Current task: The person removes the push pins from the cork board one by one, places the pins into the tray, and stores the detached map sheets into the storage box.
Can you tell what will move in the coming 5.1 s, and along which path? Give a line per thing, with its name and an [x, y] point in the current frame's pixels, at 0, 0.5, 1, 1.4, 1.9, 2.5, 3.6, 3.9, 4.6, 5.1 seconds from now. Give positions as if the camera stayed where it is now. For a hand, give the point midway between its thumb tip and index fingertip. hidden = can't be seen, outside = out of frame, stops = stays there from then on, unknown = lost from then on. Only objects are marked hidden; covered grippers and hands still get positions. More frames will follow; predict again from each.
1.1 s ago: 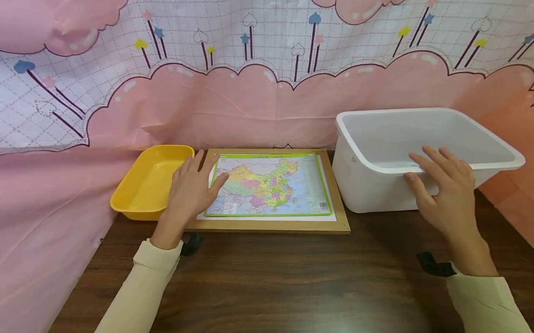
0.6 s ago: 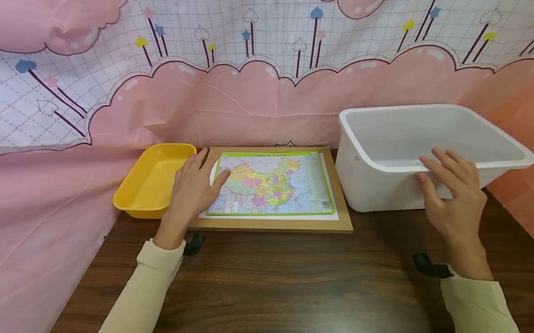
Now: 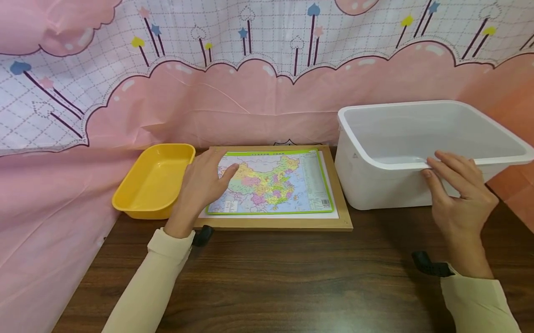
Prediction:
green-bordered map of China: [270, 182] [270, 182] [270, 182] [270, 182] [270, 181] [273, 185] [272, 183] [269, 178] [262, 137] [263, 100]
left hand: [236, 157] [242, 153] [240, 164] [243, 167] [243, 167] [235, 162] [224, 158] [223, 153] [207, 116] [201, 85]

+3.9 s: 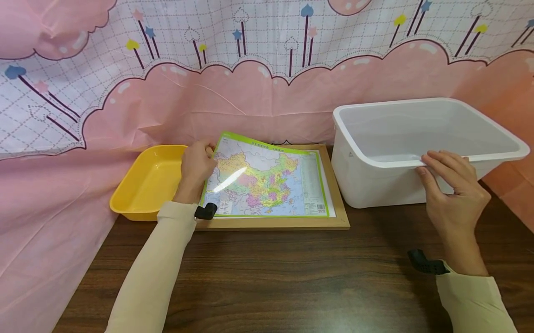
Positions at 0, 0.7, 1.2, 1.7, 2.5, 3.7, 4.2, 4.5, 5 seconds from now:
green-bordered map of China: [264, 179] [255, 139] [255, 102] [259, 87] [288, 52] [406, 75] [420, 76] [426, 81] [431, 90]
left hand: [219, 154] [201, 117] [195, 87] [196, 71] [217, 36] [357, 48] [371, 52] [388, 54] [384, 64]

